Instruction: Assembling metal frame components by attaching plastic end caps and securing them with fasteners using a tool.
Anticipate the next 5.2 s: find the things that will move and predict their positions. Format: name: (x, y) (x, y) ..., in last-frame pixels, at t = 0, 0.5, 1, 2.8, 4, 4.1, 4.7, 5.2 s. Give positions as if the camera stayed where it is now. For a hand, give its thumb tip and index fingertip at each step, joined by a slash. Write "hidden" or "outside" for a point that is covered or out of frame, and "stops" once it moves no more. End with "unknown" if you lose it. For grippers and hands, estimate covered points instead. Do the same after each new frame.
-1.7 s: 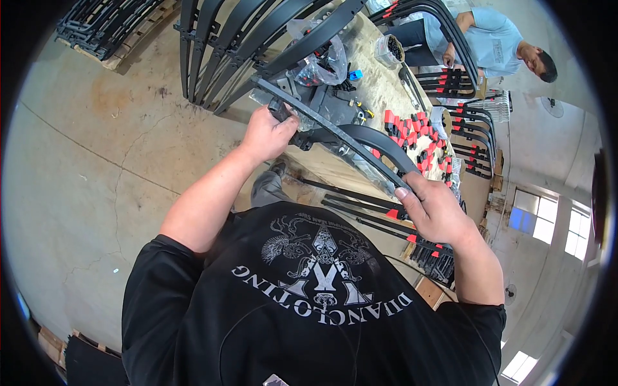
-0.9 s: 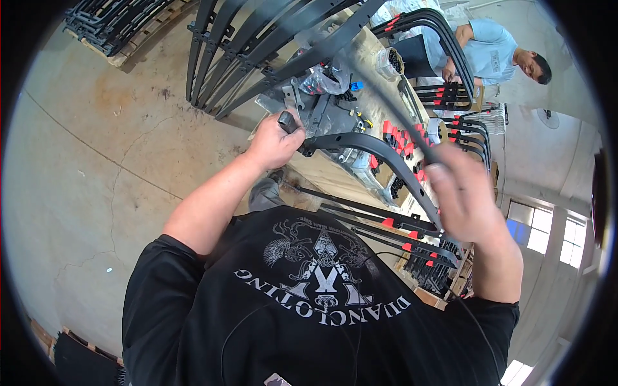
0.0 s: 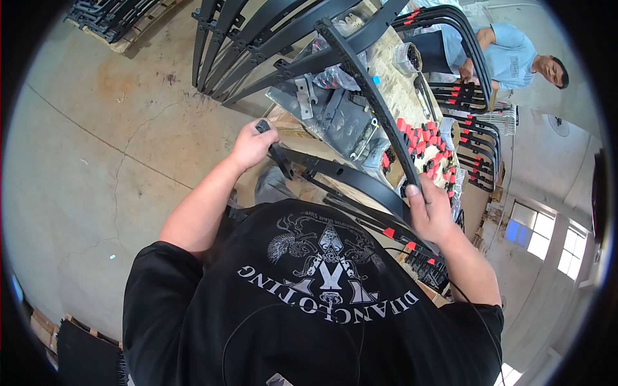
black U-shaped metal frame: (367, 185) (366, 193) (371, 178) (402, 169) stops
straight black metal bar: (379, 106) (387, 115) (400, 117) (428, 233) (433, 224) stops
left hand: (276, 137)/(275, 140) (284, 172)/(290, 160) (290, 195)/(302, 166) (328, 198)/(328, 190) (358, 131)/(355, 134) (357, 117)/(348, 119) (368, 150)/(365, 144) (399, 174)/(393, 168)
right hand: (410, 190)/(415, 192) (386, 223)/(413, 208) (387, 215)/(418, 203) (404, 231)/(399, 230) (369, 235)/(365, 235) (370, 241)/(367, 242) (384, 234)/(381, 237) (399, 235)/(395, 237)

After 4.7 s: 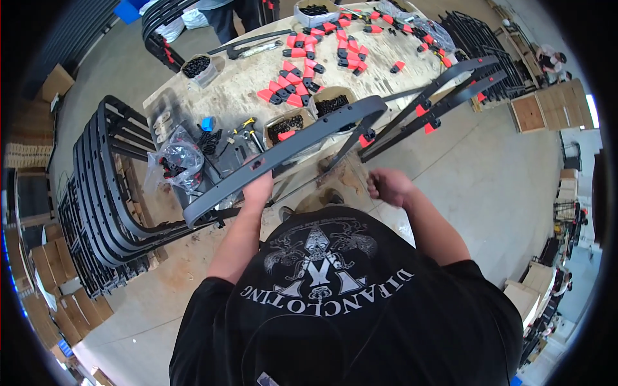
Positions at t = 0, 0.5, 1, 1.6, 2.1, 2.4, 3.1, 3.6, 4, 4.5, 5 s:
red and black plastic end cap: (287, 135) hidden hidden (310, 187) (257, 235) (250, 237) (242, 228) (238, 226) stops
left hand: (264, 160)/(259, 158) (301, 135)/(295, 136) (297, 145)/(285, 142) (332, 199)/(316, 177) (245, 259)/(234, 245) (232, 257)/(229, 247) (213, 224)/(219, 226) (211, 221)/(217, 223) (216, 221)/(222, 226) (224, 236)/(219, 223) (225, 236)/(220, 223)
right hand: (371, 175)/(372, 181) (375, 166)/(373, 174) (413, 170)/(407, 175) (311, 167)/(302, 185) (242, 221)/(229, 236) (234, 222)/(224, 240) (232, 236)/(231, 230) (229, 232)/(227, 224) stops

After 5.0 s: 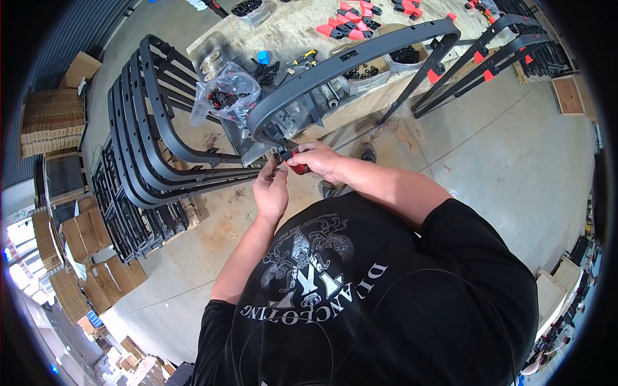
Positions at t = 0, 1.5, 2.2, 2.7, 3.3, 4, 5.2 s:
red and black plastic end cap: (295, 162) (289, 151) stops
left hand: (284, 169)/(277, 156) (301, 171)/(296, 163) (281, 151)/(277, 158) unknown
right hand: (290, 161)/(290, 159) (306, 161)/(301, 163) (292, 145)/(290, 141) (293, 145)/(290, 142) (287, 137)/(294, 144) (285, 138)/(289, 144) (314, 102)/(324, 89)

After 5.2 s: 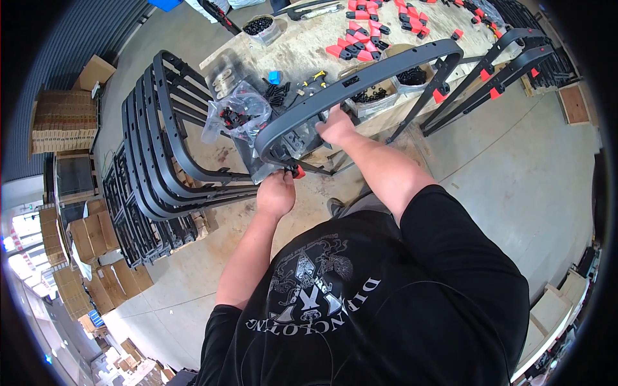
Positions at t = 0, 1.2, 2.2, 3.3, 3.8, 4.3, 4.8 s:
yellow and black handled driver tool: (315, 79) hidden (303, 173) (276, 176) (276, 174) (275, 173) (283, 170)
silver ratchet wrench: hidden hidden (349, 188) (325, 187) (317, 178) (314, 185) (312, 193)
left hand: (290, 172)/(286, 178) (289, 173)/(285, 177) (290, 184)/(295, 177) (272, 173)/(270, 176) (271, 175)/(270, 173) (270, 172)/(267, 168) (285, 167)/(278, 170)
right hand: (325, 123)/(336, 109) (342, 138)/(346, 137) (350, 203)/(351, 197) (326, 186)/(321, 185) (317, 187)/(318, 188) (312, 183)/(312, 171) (311, 187)/(317, 181)

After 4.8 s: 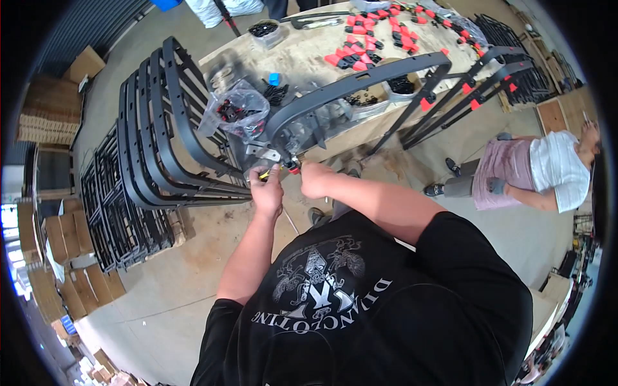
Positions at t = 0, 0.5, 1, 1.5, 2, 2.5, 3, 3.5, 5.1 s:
silver ratchet wrench: (306, 189) (306, 196) (308, 198) (306, 194) (305, 191) (306, 191) (307, 191) hidden (299, 178)
right hand: (300, 186)/(305, 182) (294, 184)/(299, 185) (295, 187)/(303, 188) (301, 177)/(306, 178) (295, 184)/(299, 187) (301, 189)/(303, 187) (294, 188)/(298, 194) (300, 187)/(306, 186) (301, 191)/(306, 178)

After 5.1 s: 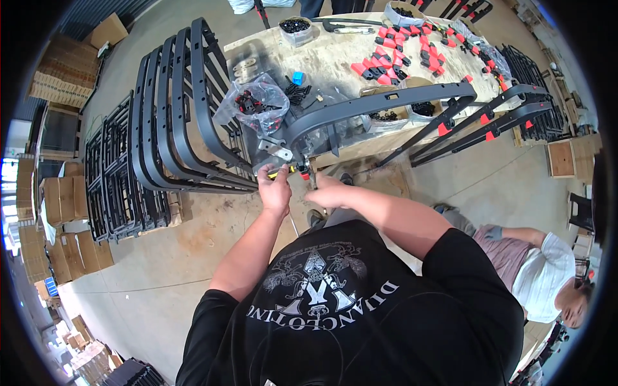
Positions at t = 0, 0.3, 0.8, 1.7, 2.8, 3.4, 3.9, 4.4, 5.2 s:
yellow and black handled driver tool: (278, 173) (281, 174) (280, 173) (280, 186) (460, 137) (449, 124) (444, 126) (451, 124) (451, 124)
silver ratchet wrench: (313, 180) (316, 183) (314, 181) (413, 181) (431, 149) (439, 150) (444, 145) (445, 155) (444, 131)
left hand: (286, 166)/(277, 166) (292, 181)/(277, 176) (297, 181)/(292, 183) (290, 193)/(290, 196) (437, 142)/(431, 137) (445, 136)/(438, 134) (446, 129)/(448, 136) (449, 144)/(446, 142) (454, 134)/(453, 140)
right hand: (312, 194)/(320, 181) (310, 201)/(322, 182) (310, 197)/(320, 184) (410, 183)/(408, 186) (459, 140)/(456, 135) (455, 117)/(447, 125) (453, 119)/(442, 131) (454, 118)/(450, 134) (454, 117)/(449, 131)

